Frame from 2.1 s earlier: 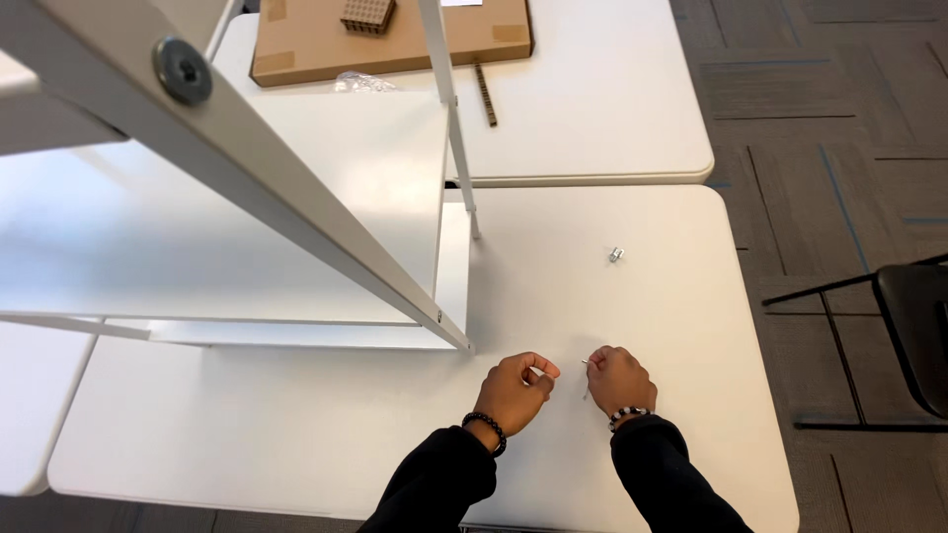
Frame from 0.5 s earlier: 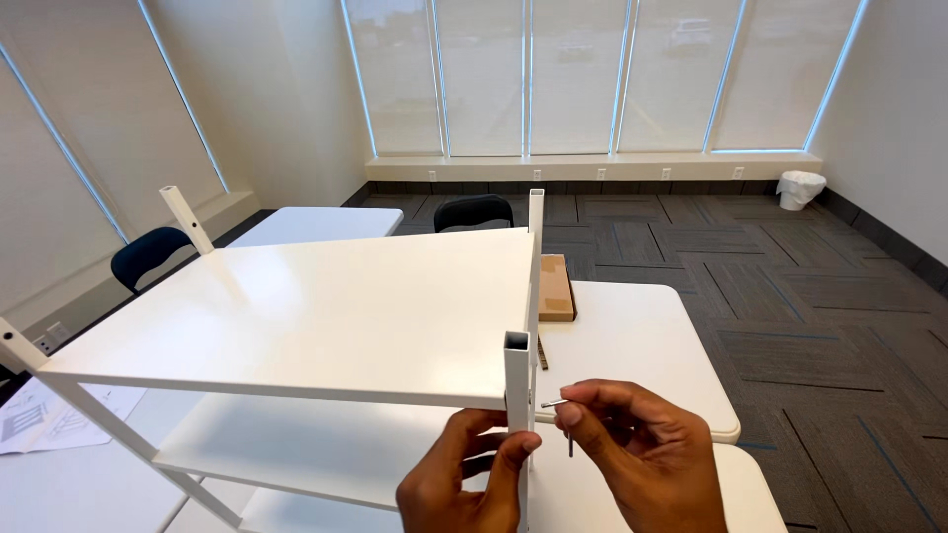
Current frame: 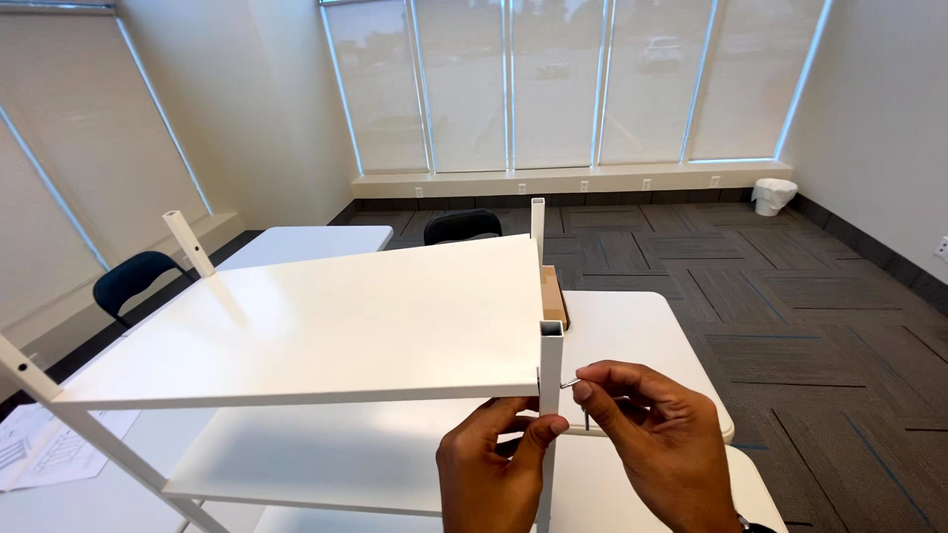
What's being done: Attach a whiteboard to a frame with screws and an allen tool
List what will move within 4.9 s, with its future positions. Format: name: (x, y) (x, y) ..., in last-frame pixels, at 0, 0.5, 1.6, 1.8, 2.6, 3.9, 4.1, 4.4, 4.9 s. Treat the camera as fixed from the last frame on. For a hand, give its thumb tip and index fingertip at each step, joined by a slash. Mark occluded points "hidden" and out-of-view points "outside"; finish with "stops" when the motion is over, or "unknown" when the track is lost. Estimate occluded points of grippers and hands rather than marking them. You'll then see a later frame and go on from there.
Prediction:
silver L-shaped allen key: (584, 397) (586, 396) (596, 412) (606, 428) (603, 421) (602, 410) (606, 408) (614, 413) (602, 403)
white rectangular shelf board: (341, 320) (342, 322) (343, 327) (344, 326) (349, 325) (330, 302) stops
left hand: (561, 412)/(553, 404) (560, 413)/(555, 407) (568, 417)/(577, 406) (571, 418)/(580, 406) (443, 357)/(426, 368) (446, 348)/(410, 353) (446, 346)/(411, 352) (445, 348)/(424, 356) (445, 348)/(426, 355)
right hand: (583, 389)/(580, 376) (581, 387)/(578, 377) (592, 396)/(591, 381) (597, 391)/(598, 382) (597, 419)/(599, 381) (626, 389)/(611, 448) (611, 410)/(602, 480) (644, 395)/(612, 465) (612, 426)/(599, 446)

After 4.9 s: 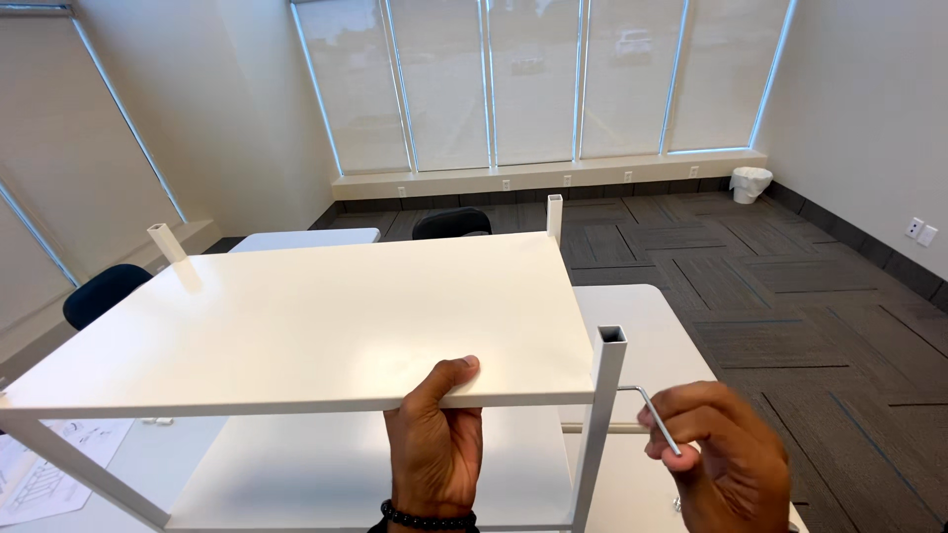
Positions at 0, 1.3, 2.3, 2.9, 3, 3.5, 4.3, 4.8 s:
silver L-shaped allen key: (656, 415) (652, 390) (684, 362) (682, 475) (692, 530) outside stops
white rectangular shelf board: (338, 318) (334, 323) (333, 327) (369, 341) stops
left hand: (473, 361)/(455, 370) (469, 363)/(451, 375) (468, 365)/(452, 385) (638, 530)/outside outside outside outside outside
right hand: (675, 441)/(653, 459) (648, 387)/(628, 384) (672, 375)/(673, 355) (682, 492)/(683, 485) outside outside (677, 518)/(675, 516) (676, 515)/(674, 514)

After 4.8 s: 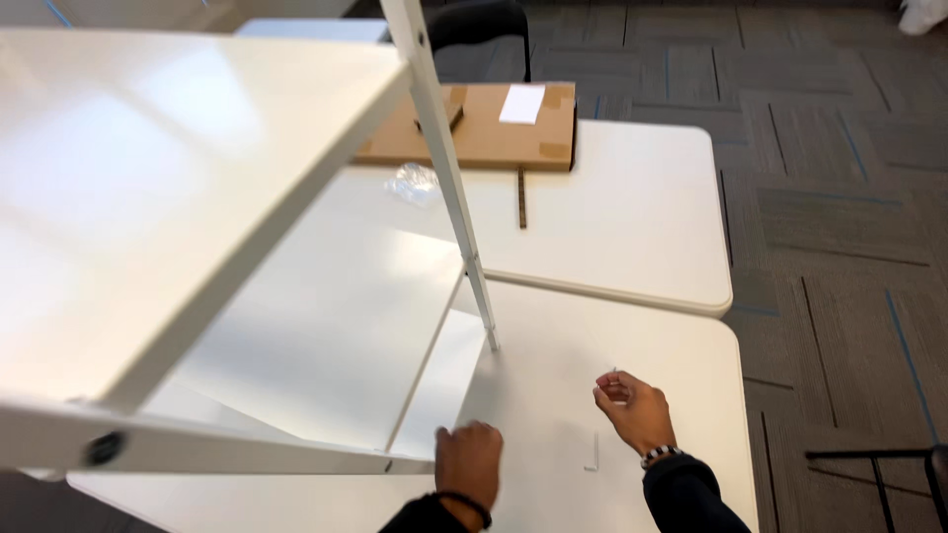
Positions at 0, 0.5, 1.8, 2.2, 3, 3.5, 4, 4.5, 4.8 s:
small silver screw: (613, 373) (583, 263) (462, 100) (464, 100) (457, 107) hidden hidden hidden hidden
white rectangular shelf board: (133, 185) (133, 185) (69, 136) (73, 134) (91, 147) (80, 145) (60, 143) stops
left hand: (489, 458)/(492, 456) (416, 453)/(392, 420) (343, 15)/(308, 84) (333, 10)/(330, 83) (376, 26)/(375, 86) (388, 18)/(383, 81) (372, 9)/(372, 77) stops
right hand: (599, 390)/(598, 388) (578, 284)/(580, 254) (463, 102)/(465, 87) (456, 97)/(471, 77) (463, 102)/(464, 109) (437, 31)/(462, 120) (433, 67)/(454, 124) (436, 80)/(452, 105) (435, 16)/(465, 127)

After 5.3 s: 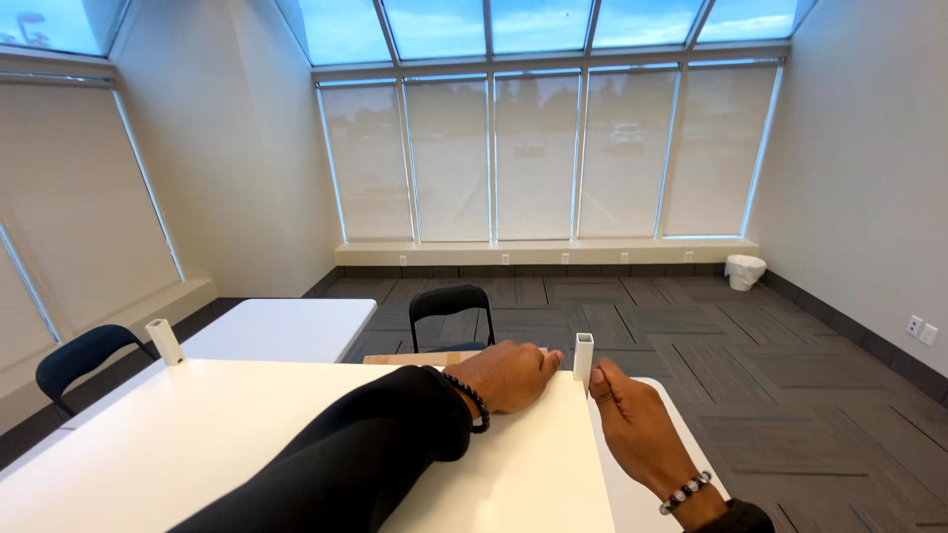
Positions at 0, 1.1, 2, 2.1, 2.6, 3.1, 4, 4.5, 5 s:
left hand: (563, 352)/(535, 386) (564, 358)/(538, 388) (567, 361)/(536, 395) (566, 361)/(537, 395) (567, 361)/(540, 391) (566, 363)/(539, 392) (566, 363)/(541, 389) (589, 417)/(550, 419) unknown
right hand: (595, 374)/(605, 409) (601, 397)/(594, 399) (611, 380)/(602, 407) (605, 395)/(592, 395) (598, 367)/(617, 418) (604, 401)/(595, 392) (597, 375)/(589, 417) (617, 398)/(652, 473) outside

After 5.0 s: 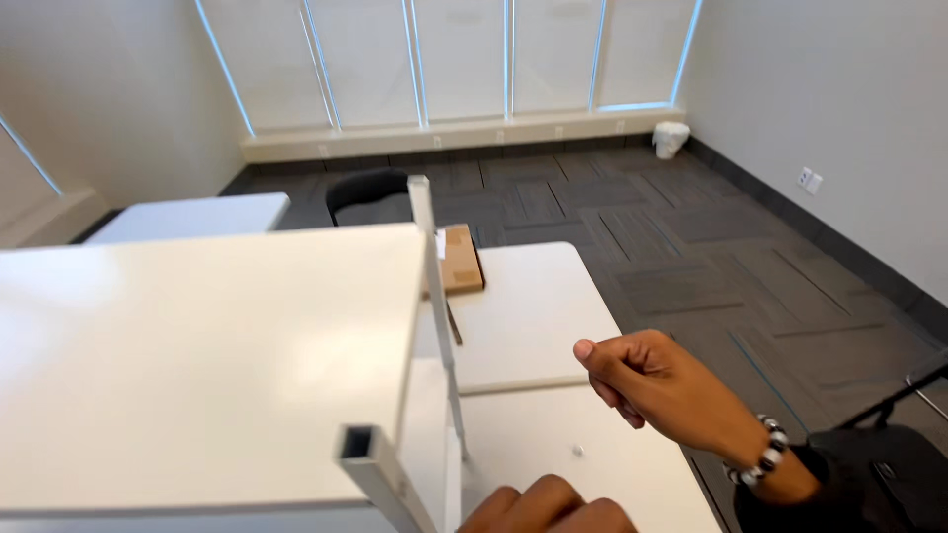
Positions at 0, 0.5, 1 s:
right hand: (577, 349)/(624, 410) (608, 476)/(607, 482) (586, 461)/(583, 457)

